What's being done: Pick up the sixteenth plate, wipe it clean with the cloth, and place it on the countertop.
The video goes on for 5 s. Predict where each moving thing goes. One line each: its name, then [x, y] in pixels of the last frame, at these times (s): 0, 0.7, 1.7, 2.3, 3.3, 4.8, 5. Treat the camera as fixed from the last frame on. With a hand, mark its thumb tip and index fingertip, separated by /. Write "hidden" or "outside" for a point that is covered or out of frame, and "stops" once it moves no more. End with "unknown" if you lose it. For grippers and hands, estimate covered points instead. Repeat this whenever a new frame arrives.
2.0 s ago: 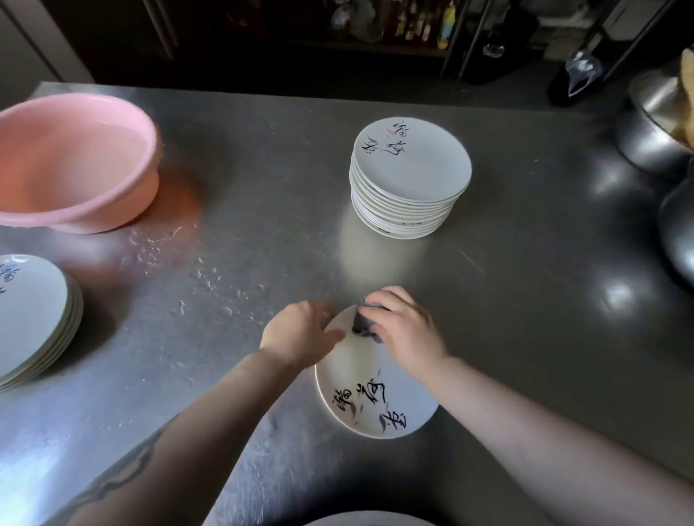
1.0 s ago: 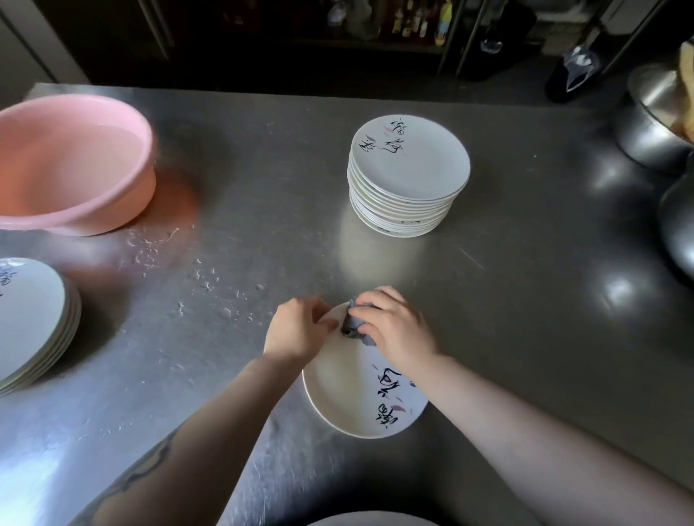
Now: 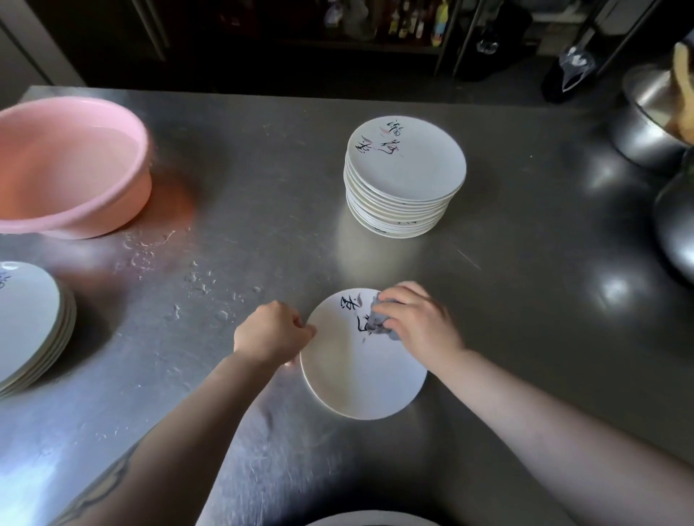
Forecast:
white plate with black calligraphy: [363, 354] [362, 350] [373, 351] [373, 334] [315, 42] [348, 41] [320, 6]
gray cloth: [383, 318] [401, 362] [409, 394] [450, 343] [344, 131] outside outside
left hand: [306, 327]/[293, 342] [313, 326]/[299, 337] [364, 413]/[359, 399] [367, 360]/[363, 358] outside/[216, 20] outside outside
right hand: [390, 319]/[376, 311] [404, 353]/[390, 344] [400, 419]/[397, 365] [430, 356]/[444, 329] [366, 150]/[339, 97] outside outside

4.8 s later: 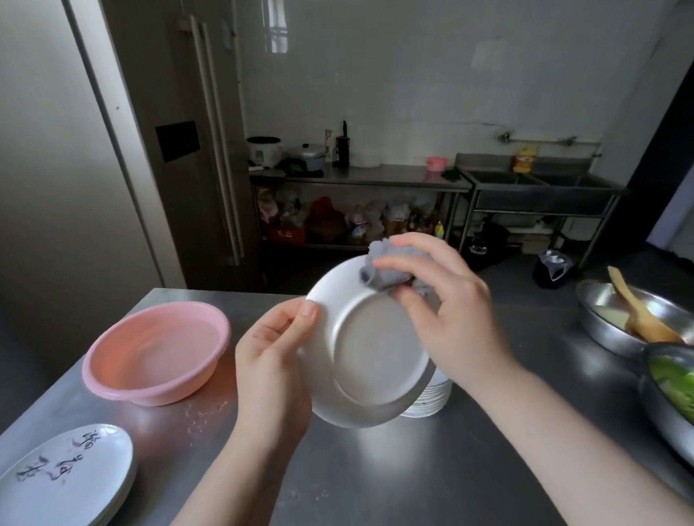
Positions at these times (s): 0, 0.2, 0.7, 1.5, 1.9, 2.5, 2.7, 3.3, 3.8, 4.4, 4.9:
white plate with black calligraphy: [369, 341] [357, 317] [351, 293] [361, 323] [367, 340] [349, 297] [354, 286] [369, 325] [370, 350] [395, 333] [407, 349]
gray cloth: [391, 267] [443, 285] [401, 334] [363, 292] [355, 306] [412, 357] [361, 352] [342, 331] [401, 322] [471, 377] [478, 391]
left hand: [328, 312]/[328, 314] [290, 294]/[308, 294] [284, 286]/[307, 286] [323, 297]/[334, 303] [331, 304]/[342, 312] [284, 285]/[298, 279] [288, 282]/[317, 275] [305, 302]/[331, 304] [336, 323]/[347, 336] [405, 328]/[403, 333] [421, 366]/[421, 366]
right hand: [402, 288]/[378, 265] [437, 296]/[429, 267] [410, 343]/[392, 326] [389, 301]/[355, 287] [377, 324]/[344, 305] [413, 369]/[402, 340] [375, 358]/[349, 343] [373, 335]/[342, 315] [393, 329]/[395, 300] [452, 381]/[467, 367] [462, 396]/[476, 383]

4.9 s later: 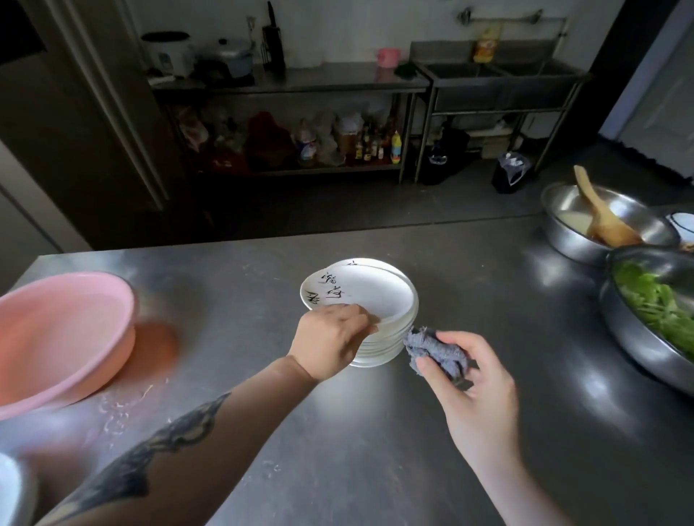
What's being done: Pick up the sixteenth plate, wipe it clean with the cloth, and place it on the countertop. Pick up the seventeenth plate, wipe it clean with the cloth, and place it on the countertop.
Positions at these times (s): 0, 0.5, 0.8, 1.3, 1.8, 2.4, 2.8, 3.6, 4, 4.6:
white plate with black calligraphy: [7, 490] [7, 490] [7, 490] [7, 490] [7, 490] [5, 514] outside [324, 501] [345, 521] [352, 516]
gray cloth: [437, 354] [438, 373] [416, 386] outside outside outside outside [393, 522] outside [335, 501]
left hand: [371, 322]/[371, 321] [380, 337]/[379, 324] [313, 394]/[318, 375] outside outside outside outside outside outside [272, 505]/[273, 515]
right hand: [418, 361]/[435, 345] [420, 379]/[437, 365] [398, 397]/[413, 374] outside outside outside outside outside/[383, 517] outside/[394, 516] [337, 510]/[329, 484]

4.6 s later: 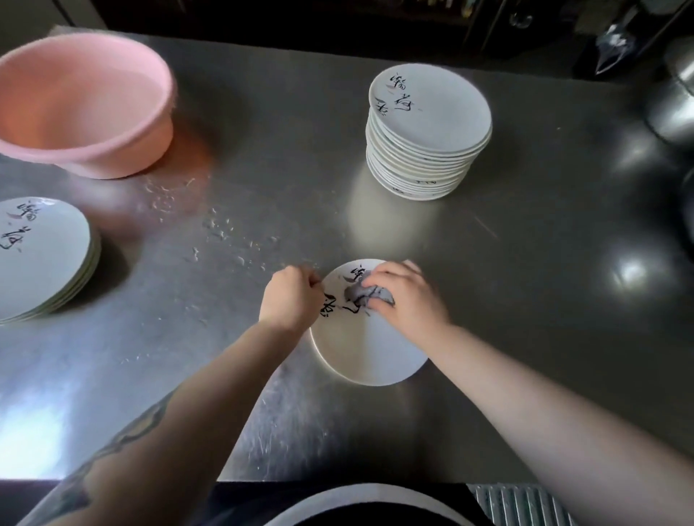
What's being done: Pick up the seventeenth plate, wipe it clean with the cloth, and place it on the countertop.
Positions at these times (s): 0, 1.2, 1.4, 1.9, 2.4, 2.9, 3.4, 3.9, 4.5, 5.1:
white plate with black calligraphy: [371, 322] [365, 331] [363, 330] [363, 317] [363, 315] [362, 316] [370, 315] [379, 312] [379, 304] [381, 302]
gray cloth: [369, 294] [383, 308] [364, 300] [382, 280] [385, 325] [359, 265] [375, 266] [374, 266] [362, 262] [370, 262]
left hand: [311, 287]/[311, 296] [300, 316]/[297, 331] [336, 283]/[315, 294] [315, 289]/[302, 300] [305, 300]/[296, 307] [309, 275]/[317, 270] [314, 286]/[308, 288] [319, 297]/[314, 309] [344, 258]/[337, 259] [335, 273]/[326, 284]
right hand: [370, 300]/[364, 281] [380, 313]/[374, 297] [359, 306]/[355, 291] [376, 287]/[378, 273] [384, 331]/[375, 316] [366, 280]/[357, 267] [382, 275]/[371, 264] [381, 277]/[371, 263] [372, 273]/[360, 260] [382, 269]/[368, 257]

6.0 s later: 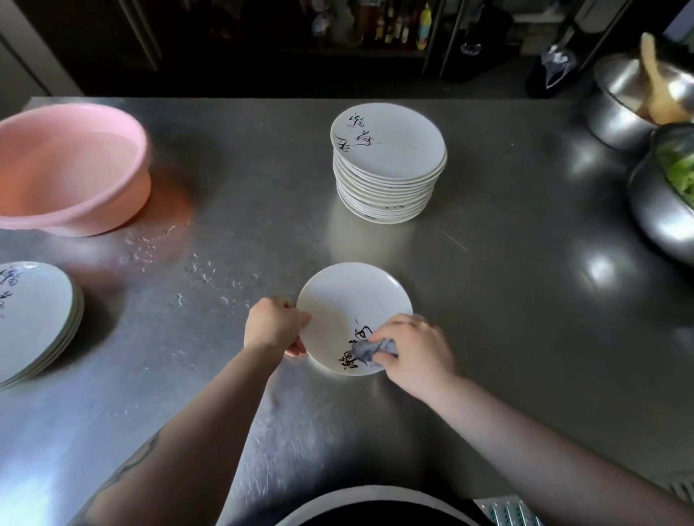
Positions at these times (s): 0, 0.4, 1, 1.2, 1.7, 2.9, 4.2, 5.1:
white plate with black calligraphy: [355, 319] [358, 324] [363, 326] [360, 316] [363, 232] outside outside outside
gray cloth: [374, 349] [379, 345] [423, 344] [431, 333] [436, 233] [349, 63] [377, 122] [364, 74]
left hand: [300, 319]/[299, 325] [308, 326]/[297, 322] [362, 374]/[360, 373] [354, 356]/[352, 355] [315, 220]/[319, 230] [178, 57]/[208, 53] [196, 45]/[218, 28] [173, 26]/[181, 27]
right hand: [374, 347]/[366, 332] [378, 354]/[372, 340] [416, 352]/[414, 336] [424, 341]/[423, 324] [419, 246]/[424, 217] [373, 82]/[344, 50] [369, 137]/[369, 101] [369, 85]/[355, 51]

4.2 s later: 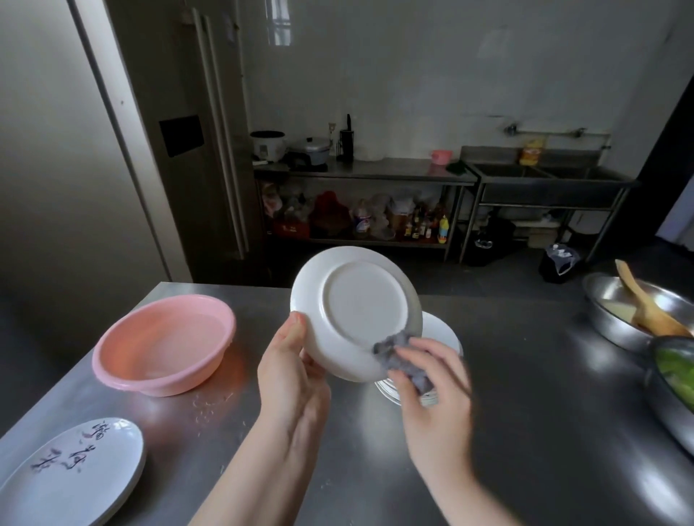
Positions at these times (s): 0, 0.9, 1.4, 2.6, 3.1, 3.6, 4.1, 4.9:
white plate with black calligraphy: [356, 313] [357, 306] [370, 343] [376, 331] [425, 319] [424, 325] [426, 329] [421, 343]
gray cloth: [402, 360] [395, 342] [365, 281] [418, 370] [530, 391] [521, 396] [514, 402] [359, 443]
left hand: [303, 313]/[315, 303] [295, 307]/[300, 311] [345, 307]/[353, 308] [320, 317]/[330, 320] [416, 321]/[414, 321] [422, 351]/[421, 354] [436, 372]/[435, 369] [227, 515]/[232, 496]
right hand: [397, 368]/[398, 349] [397, 346]/[390, 331] [372, 285]/[362, 268] [407, 372]/[408, 352] [519, 391]/[526, 377] [513, 400]/[520, 385] [506, 406]/[511, 391] [356, 457]/[350, 433]

